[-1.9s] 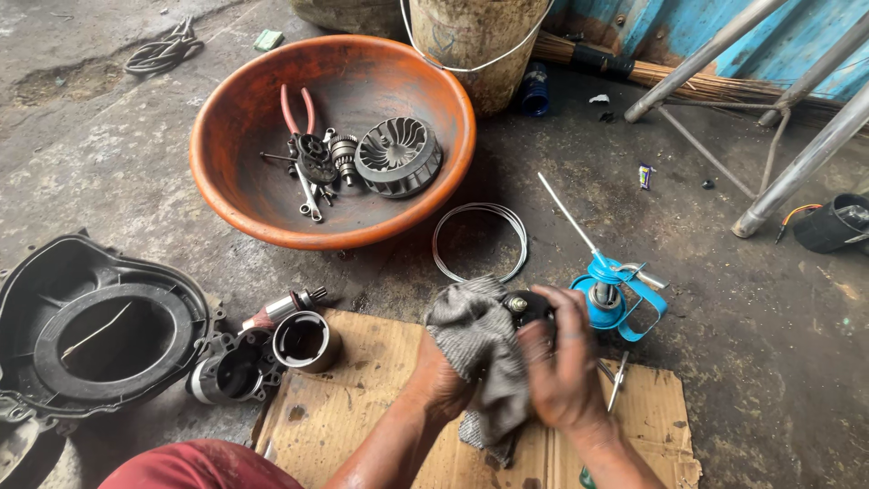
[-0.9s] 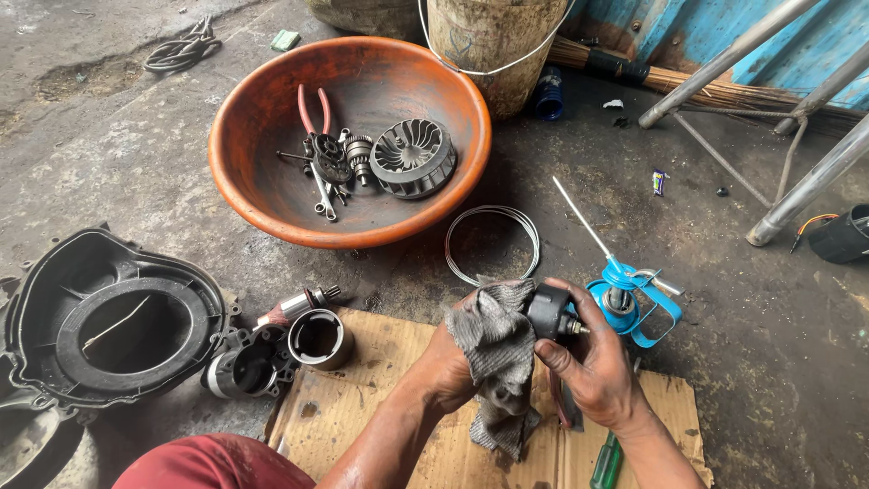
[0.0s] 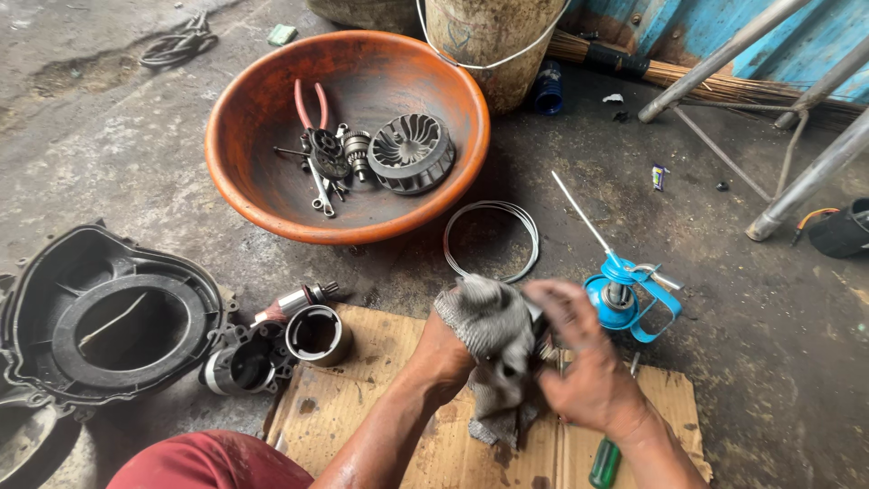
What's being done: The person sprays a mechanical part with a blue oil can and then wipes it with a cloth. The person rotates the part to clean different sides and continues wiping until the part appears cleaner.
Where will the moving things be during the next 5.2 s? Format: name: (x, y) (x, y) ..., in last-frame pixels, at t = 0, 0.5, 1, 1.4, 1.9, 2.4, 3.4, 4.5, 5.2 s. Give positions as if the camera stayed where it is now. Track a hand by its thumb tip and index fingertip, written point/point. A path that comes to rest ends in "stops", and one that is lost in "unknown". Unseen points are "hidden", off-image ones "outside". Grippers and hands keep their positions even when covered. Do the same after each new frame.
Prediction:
grey cloth rag: (497, 346) (494, 345) (491, 335) (494, 336) (486, 347) (494, 386) (532, 367) (556, 357) (535, 376)
round black motor end cap: (538, 333) (533, 341) (527, 345) (547, 312) (611, 294) (476, 306) (476, 319) (479, 321) (490, 339)
left hand: (535, 313)/(525, 321) (504, 299)/(506, 297) (498, 299)/(501, 295) (483, 286)/(478, 281) (447, 279)/(495, 293) (423, 260)/(497, 248) (443, 282)/(495, 291) (440, 285)/(490, 298) (459, 294)/(496, 309)
right hand: (540, 366)/(523, 285) (538, 364)/(527, 290) (531, 374)/(524, 303) (548, 345)/(556, 275) (586, 328)/(596, 271) (507, 386)/(511, 360) (555, 335)/(541, 317) (586, 301)/(572, 300) (520, 335)/(523, 326)

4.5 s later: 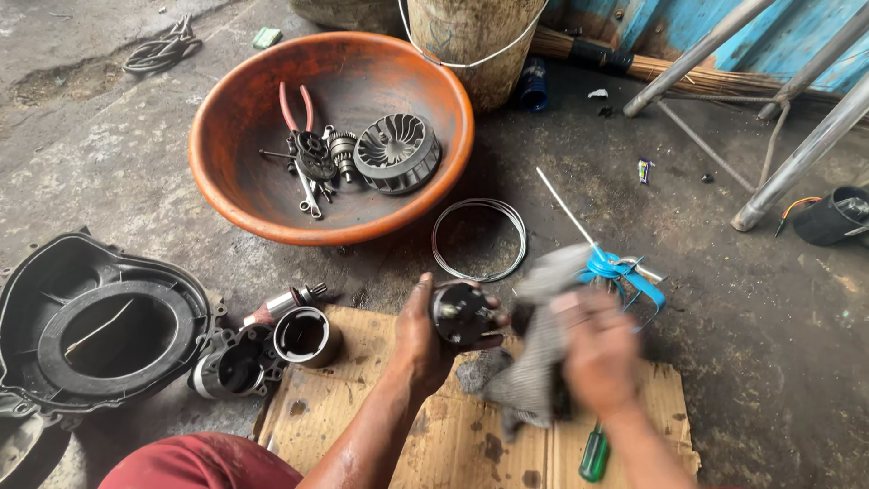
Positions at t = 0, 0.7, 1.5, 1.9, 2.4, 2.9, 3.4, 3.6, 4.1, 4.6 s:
grey cloth rag: (536, 346) (517, 365) (473, 372) (469, 368) (482, 381) (498, 403) (467, 382) (509, 413) (474, 384) (466, 371)
round black motor end cap: (462, 314) (474, 332) (456, 319) (453, 316) (470, 317) (485, 319) (455, 308) (501, 329) (476, 312) (434, 296)
left hand: (423, 279)/(473, 291) (443, 288)/(479, 302) (426, 291)/(461, 294) (412, 293)/(451, 302) (437, 288)/(474, 295) (470, 300)/(493, 318) (421, 287)/(462, 309) (499, 313)/(517, 317) (435, 283)/(476, 305) (396, 277)/(439, 287)
right hand: (564, 290)/(551, 290) (501, 325)/(504, 318) (475, 348)/(476, 297) (473, 362)/(461, 335) (476, 345)/(467, 322) (493, 323)/(493, 308) (463, 359)/(457, 343) (517, 316)/(515, 302) (473, 351)/(472, 332) (474, 346)/(469, 324)

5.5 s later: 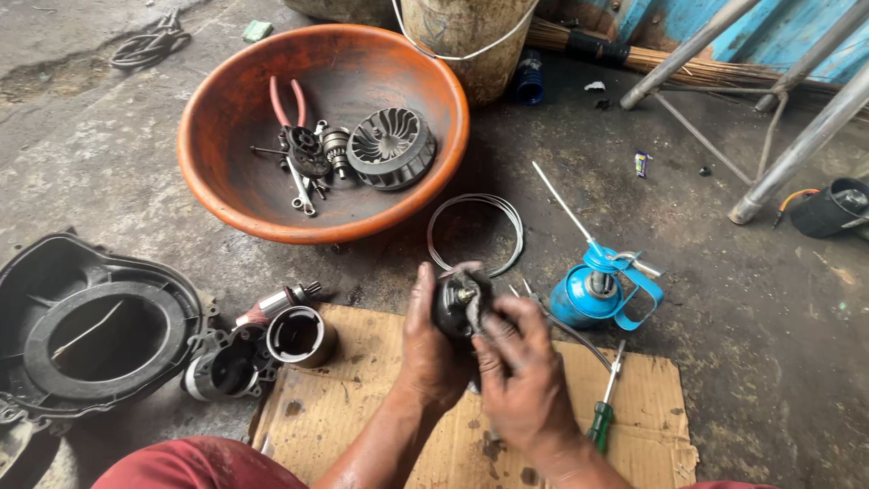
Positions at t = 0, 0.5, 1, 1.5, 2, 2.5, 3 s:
grey cloth rag: (478, 340) (526, 336) (499, 361) (492, 353) (491, 363) (488, 374) (481, 374)
round black motor end cap: (460, 303) (454, 313) (444, 308) (465, 323) (463, 318) (472, 323) (462, 317)
left hand: (414, 270)/(468, 270) (399, 264)/(473, 260) (408, 267)/(459, 271) (441, 284)/(472, 289) (438, 276)/(474, 291) (442, 283)/(476, 296) (435, 285)/(464, 295)
right hand: (485, 332)/(487, 312) (541, 300)/(528, 308) (526, 306)/(519, 314) (481, 345)/(482, 300) (480, 344)/(495, 319) (473, 342)/(498, 338) (472, 359)/(476, 361)

